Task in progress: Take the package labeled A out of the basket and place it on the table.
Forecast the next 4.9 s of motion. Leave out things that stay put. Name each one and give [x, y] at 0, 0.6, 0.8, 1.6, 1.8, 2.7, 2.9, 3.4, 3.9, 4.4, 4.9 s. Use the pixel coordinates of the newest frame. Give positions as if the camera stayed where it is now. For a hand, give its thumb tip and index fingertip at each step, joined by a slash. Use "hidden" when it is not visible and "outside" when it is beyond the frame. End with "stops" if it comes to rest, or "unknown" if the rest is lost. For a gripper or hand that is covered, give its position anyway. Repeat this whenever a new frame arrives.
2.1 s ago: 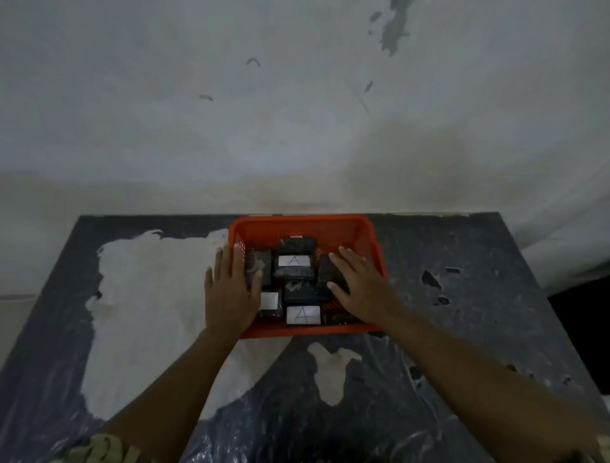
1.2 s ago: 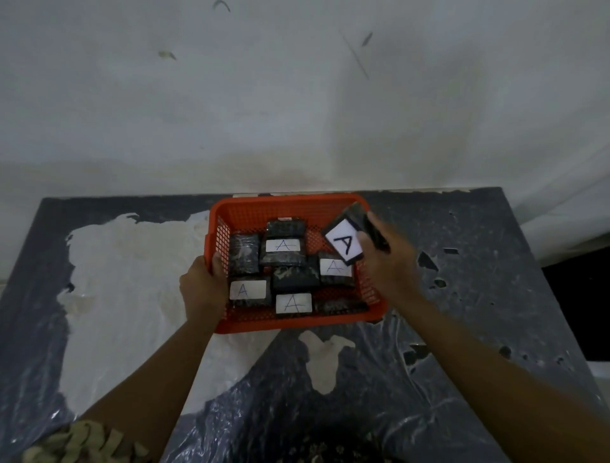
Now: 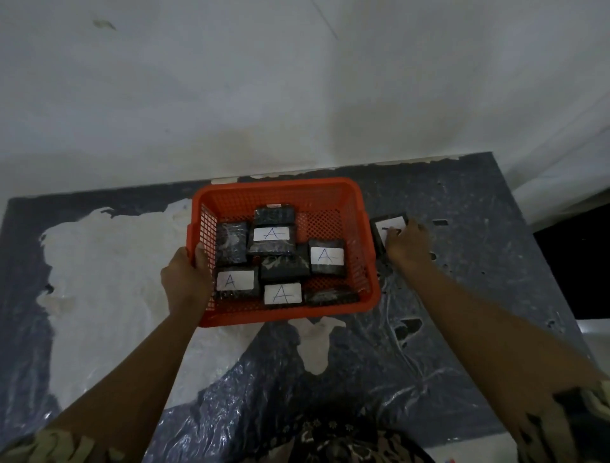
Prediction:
flat black package with blue A label: [284, 266] [284, 266] [284, 266] [284, 266] [284, 266] [284, 266] [281, 267] [282, 250] [345, 167] [366, 186] [369, 188]
black wrapped package with blue A label: [327, 258] [327, 258] [327, 258] [317, 254] [323, 249] [313, 249] [315, 249] [319, 249] stops
left hand: [200, 244]/[196, 256] [201, 248]/[197, 259] [200, 249]/[196, 260] [201, 249]/[198, 258] [201, 249]/[195, 254] [247, 191]/[238, 189] stops
right hand: [393, 228]/[410, 224] [322, 300]/[316, 289] [323, 278]/[314, 274] [302, 247]/[303, 254] [315, 251]/[311, 243] [293, 253]/[294, 244] [285, 278]/[286, 231] [301, 253]/[297, 241] [365, 163]/[364, 164] [380, 193]/[378, 187] [330, 175]/[325, 173]

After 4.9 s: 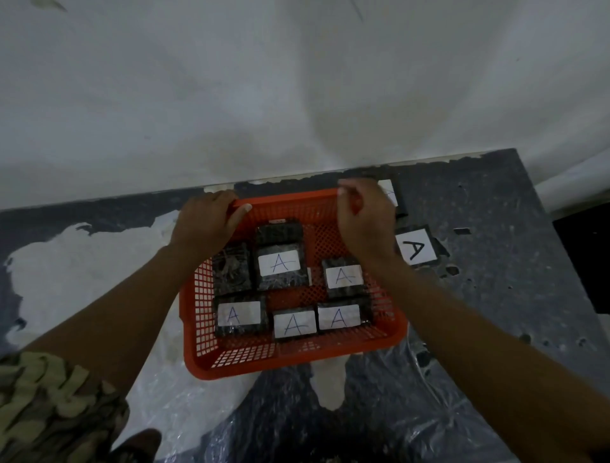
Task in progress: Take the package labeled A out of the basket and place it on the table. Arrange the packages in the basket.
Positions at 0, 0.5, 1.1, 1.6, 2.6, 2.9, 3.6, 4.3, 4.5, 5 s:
shiny black wrapped package with blue A label: [232, 269] [232, 269] [232, 269] [232, 269] [229, 266] [239, 253] [235, 257] [235, 247] stops
left hand: [251, 207]/[236, 203] [249, 207]/[234, 204] [249, 206]/[236, 203] [248, 204]/[235, 201] [238, 212]/[216, 220] stops
right hand: [346, 188]/[340, 185] [283, 219]/[291, 229] [289, 229]/[294, 215] [279, 300]/[271, 260] [236, 278]/[226, 233] [248, 260]/[239, 238] [241, 276]/[240, 253] [257, 259]/[252, 242] [261, 273]/[252, 251] [245, 311]/[236, 296]

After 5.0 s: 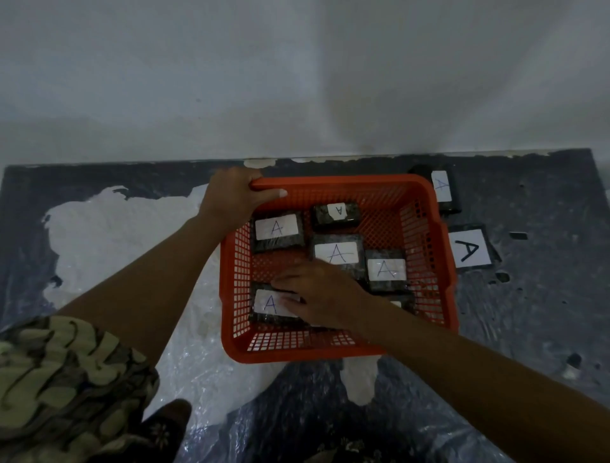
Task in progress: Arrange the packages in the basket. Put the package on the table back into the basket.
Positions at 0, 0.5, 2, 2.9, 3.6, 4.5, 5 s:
flat black package with blue A label: [438, 188] [438, 188] [438, 180] [328, 226] [276, 272] stops
right hand: [283, 297]/[274, 280] [293, 282]/[283, 267] [430, 194]/[431, 191] [332, 231]/[330, 199] [280, 279]/[281, 244] [448, 200]/[455, 188] [445, 229]/[473, 236]

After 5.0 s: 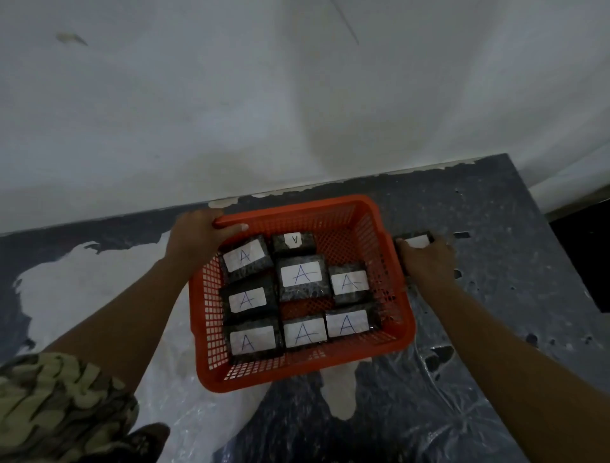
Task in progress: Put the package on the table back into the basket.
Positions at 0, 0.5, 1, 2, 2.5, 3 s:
square black package with bold A label: [417, 248] [409, 225] [344, 237] [338, 240] stops
right hand: [394, 238]/[421, 240] [400, 222]/[418, 201] [339, 238]/[335, 209] [345, 259]/[336, 210] [347, 261]/[331, 216] [324, 254]/[329, 222]

